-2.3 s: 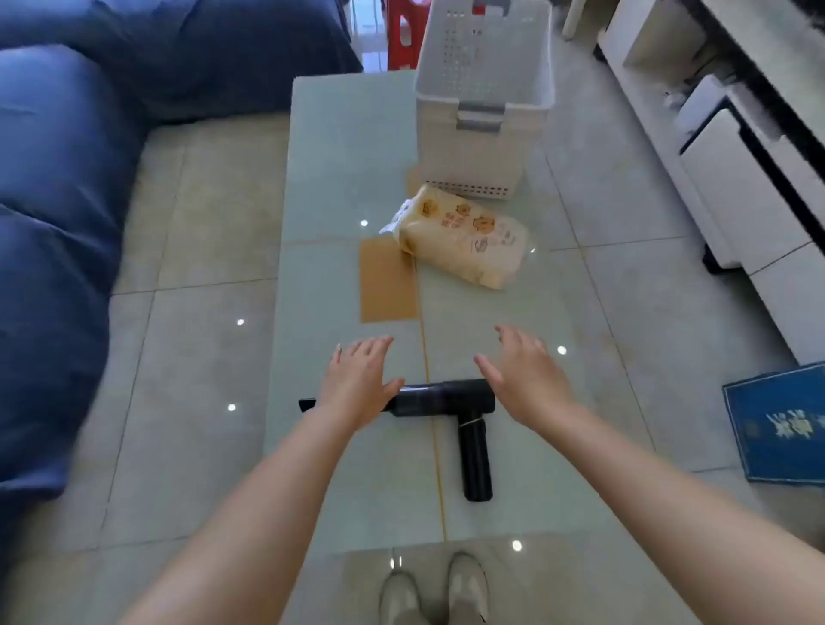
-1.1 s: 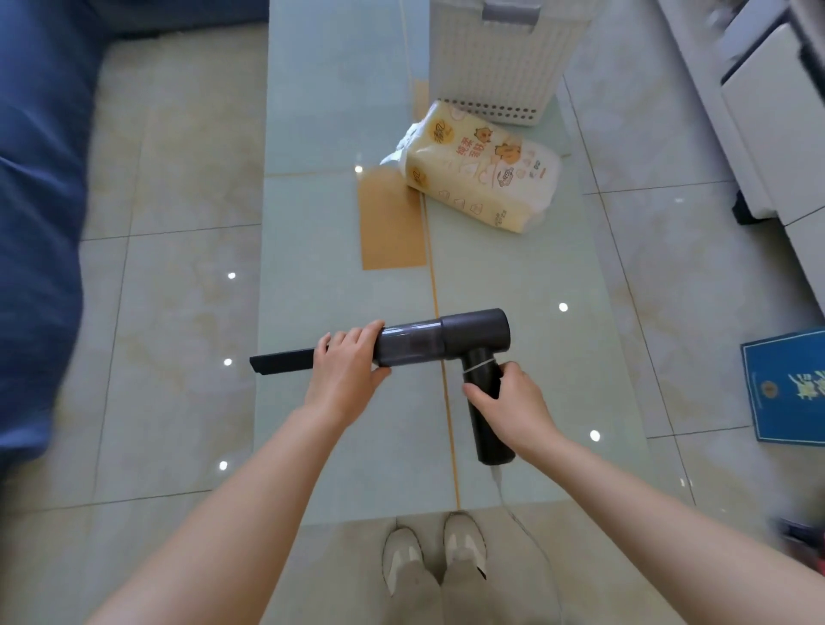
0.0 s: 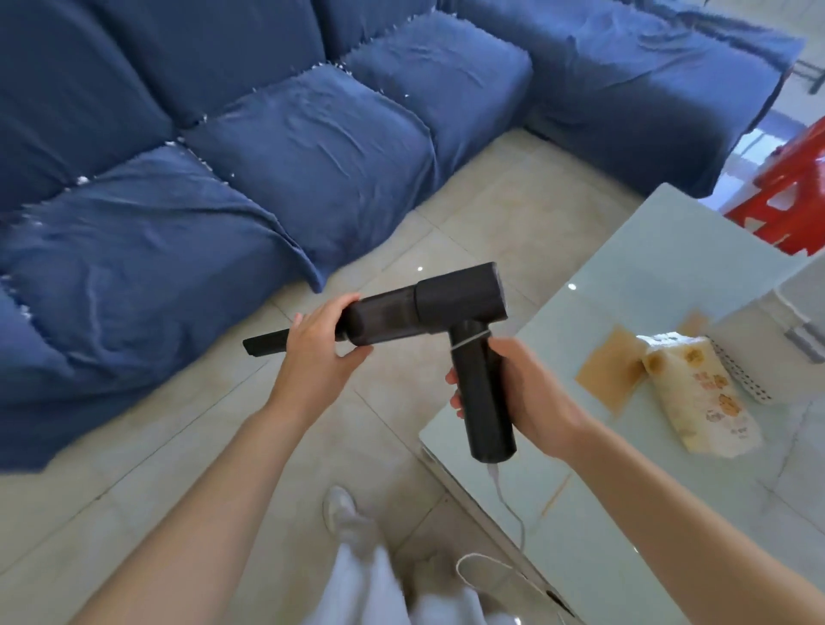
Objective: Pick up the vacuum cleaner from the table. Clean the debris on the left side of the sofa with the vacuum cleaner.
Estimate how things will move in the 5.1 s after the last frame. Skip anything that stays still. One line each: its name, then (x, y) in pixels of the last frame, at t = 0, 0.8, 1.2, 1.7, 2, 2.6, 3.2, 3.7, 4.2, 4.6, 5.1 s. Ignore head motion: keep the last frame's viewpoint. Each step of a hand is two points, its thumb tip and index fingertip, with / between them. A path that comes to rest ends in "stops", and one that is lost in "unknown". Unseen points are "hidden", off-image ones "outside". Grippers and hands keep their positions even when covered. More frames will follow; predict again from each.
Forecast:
black handheld vacuum cleaner: (438, 303) outside outside outside outside (21, 180) (40, 226) (40, 212) (37, 221) (38, 221) (35, 215)
left hand: (370, 344)/(361, 299) (18, 272)/outside outside outside outside (91, 264)/(82, 263) (107, 295)/(90, 289) (106, 296)/(94, 294) (98, 291)/(84, 290) stops
right hand: (480, 345)/(452, 364) (76, 227)/(64, 239) (23, 170)/(36, 187) outside/(1, 142) outside/(14, 152) (46, 195)/(61, 201) (57, 238)/(69, 240) (59, 223)/(70, 226) (53, 234)/(59, 234) stops

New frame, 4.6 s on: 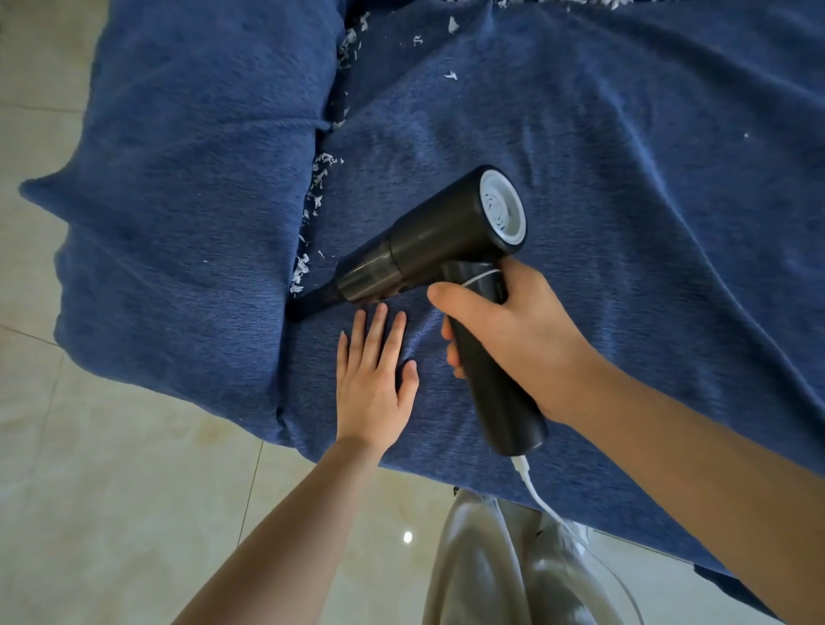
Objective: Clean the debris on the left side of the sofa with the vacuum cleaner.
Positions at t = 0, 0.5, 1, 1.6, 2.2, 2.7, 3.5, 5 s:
black handheld vacuum cleaner: (428, 238) (440, 218) (488, 169) (440, 190) (429, 167) (440, 128) (419, 121) outside
left hand: (407, 360)/(397, 317) (405, 356)/(398, 315) (416, 335)/(408, 286) (417, 337)/(409, 290) (404, 320)/(402, 279) (392, 292)/(388, 247) (391, 295)/(388, 250) (396, 208)/(387, 166)
right hand: (430, 286)/(443, 289) (444, 276)/(452, 284) (482, 231)/(497, 240) (433, 247)/(442, 255) (424, 220)/(433, 228) (429, 183)/(436, 190) (412, 181)/(420, 189) (439, 57)/(442, 51)

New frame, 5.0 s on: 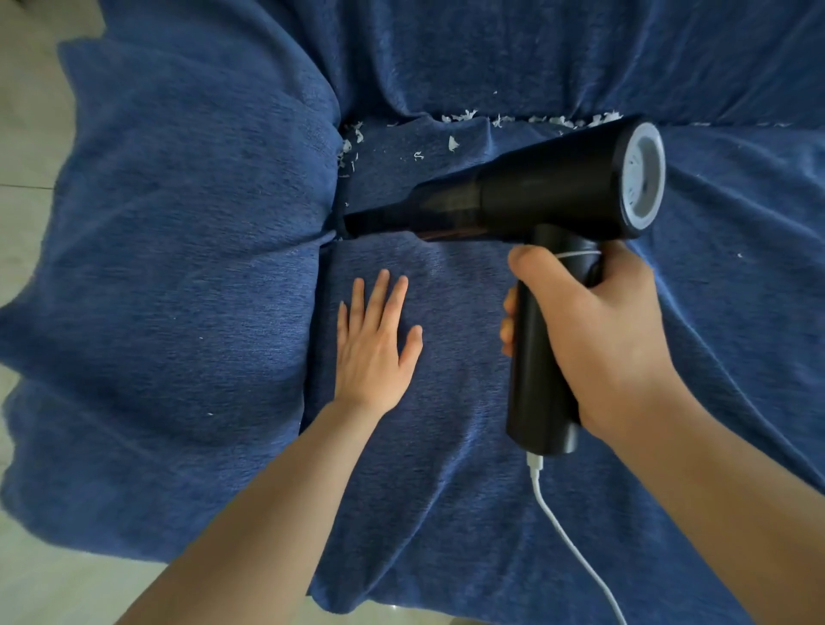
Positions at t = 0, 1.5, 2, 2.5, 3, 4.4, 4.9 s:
black handheld vacuum cleaner: (528, 191) (511, 208) (540, 141) (482, 134) (500, 91) (501, 52) (492, 33)
left hand: (414, 326)/(399, 281) (433, 361)/(413, 316) (424, 299)/(404, 259) (423, 306)/(406, 270) (423, 258)/(403, 221) stops
right hand: (511, 254)/(523, 259) (508, 266)/(517, 280) (523, 199)/(534, 211) (478, 184)/(484, 195) (489, 145)/(494, 163) (486, 105)/(495, 124) (474, 88)/(487, 103)

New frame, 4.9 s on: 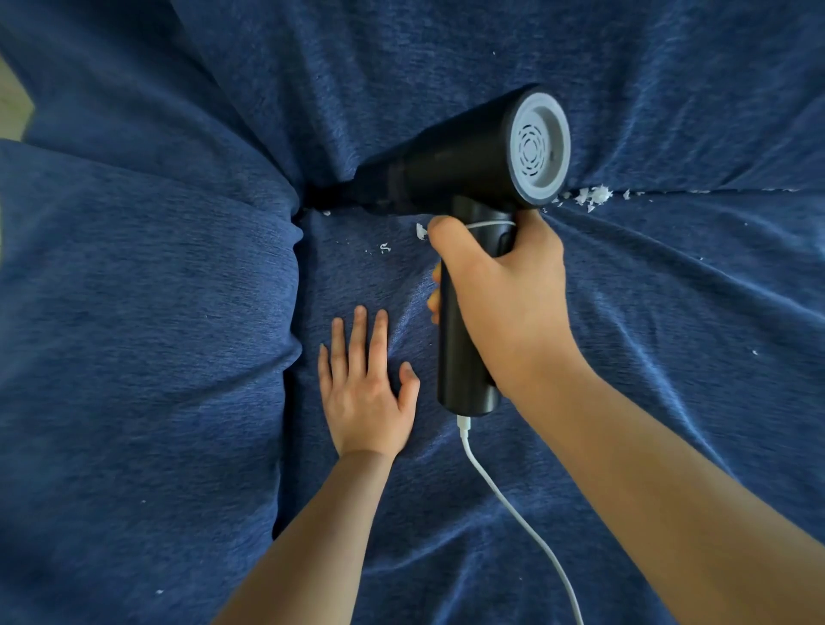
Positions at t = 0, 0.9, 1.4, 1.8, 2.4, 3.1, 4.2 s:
black handheld vacuum cleaner: (449, 164) (456, 190) (515, 172) (529, 187) (632, 243) outside (694, 141)
left hand: (394, 361)/(375, 315) (400, 363)/(375, 316) (400, 363)/(377, 316) (399, 364)/(376, 317) (400, 362)/(374, 318) (399, 364)/(374, 318) (451, 291)/(411, 252)
right hand: (433, 226)/(449, 238) (440, 255)/(453, 266) (501, 239)/(518, 248) (507, 262)/(518, 276) (617, 330)/(623, 348) (795, 318)/(805, 331) (687, 226)/(691, 241)

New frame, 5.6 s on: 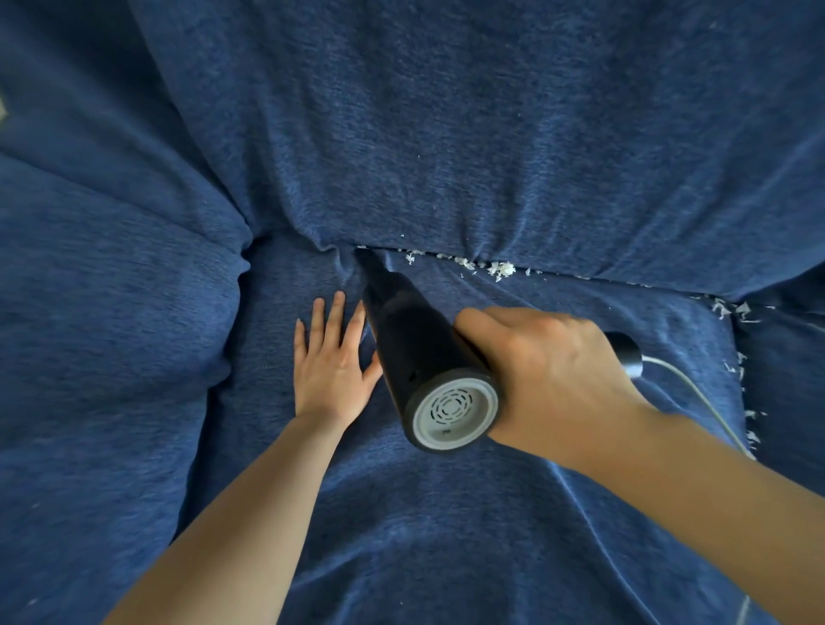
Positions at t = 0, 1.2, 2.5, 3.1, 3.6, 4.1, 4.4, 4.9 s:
black handheld vacuum cleaner: (420, 348) (476, 338) (490, 348) (520, 363) (545, 368) (608, 406) (627, 410) (582, 337)
left hand: (380, 349)/(355, 299) (417, 337)/(382, 290) (416, 335)/(382, 288) (412, 340)/(383, 289) (416, 333)/(381, 292) (447, 326)/(426, 283) (462, 331)/(432, 289) (461, 344)/(436, 293)
right hand: (466, 388)/(482, 364) (499, 372)/(523, 346) (519, 388)/(550, 363) (555, 407)/(582, 386) (577, 411)/(610, 394) (655, 456)/(691, 434) (674, 458)/(712, 445) (596, 369)/(635, 348)

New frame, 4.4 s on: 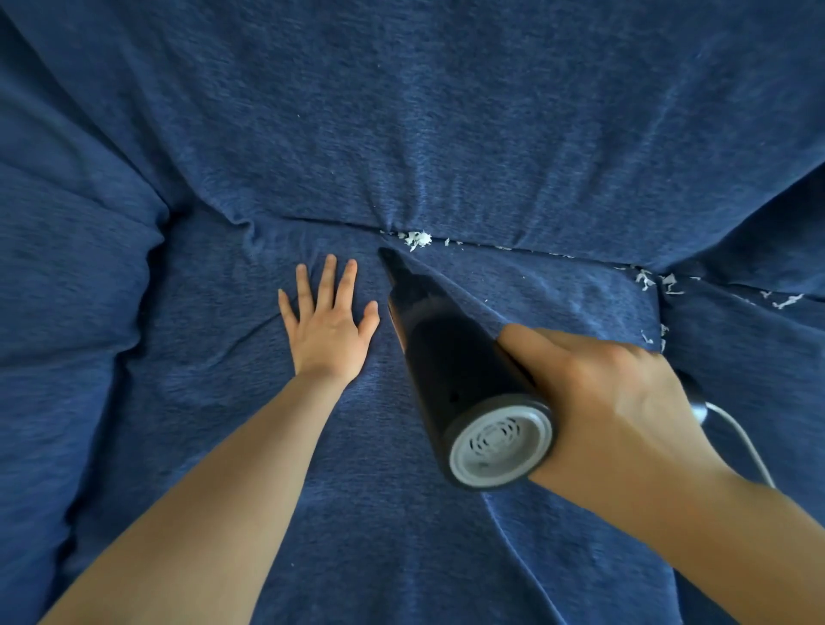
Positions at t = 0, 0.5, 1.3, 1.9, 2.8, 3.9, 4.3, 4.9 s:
black handheld vacuum cleaner: (455, 365) (433, 295) (480, 325) (523, 339) (542, 311) (613, 391) (644, 378) (615, 320)
left hand: (371, 301)/(347, 259) (376, 315)/(349, 263) (401, 303)/(388, 256) (411, 322)/(397, 260) (416, 306)/(399, 262) (422, 314)/(399, 266) (467, 300)/(436, 253) (464, 317)/(440, 260)
right hand: (495, 412)/(528, 398) (451, 328)/(482, 305) (494, 353)/(537, 330) (548, 384)/(592, 358) (569, 362)/(616, 337) (666, 475)/(738, 430) (701, 448)/(761, 420) (635, 380)/(695, 346)

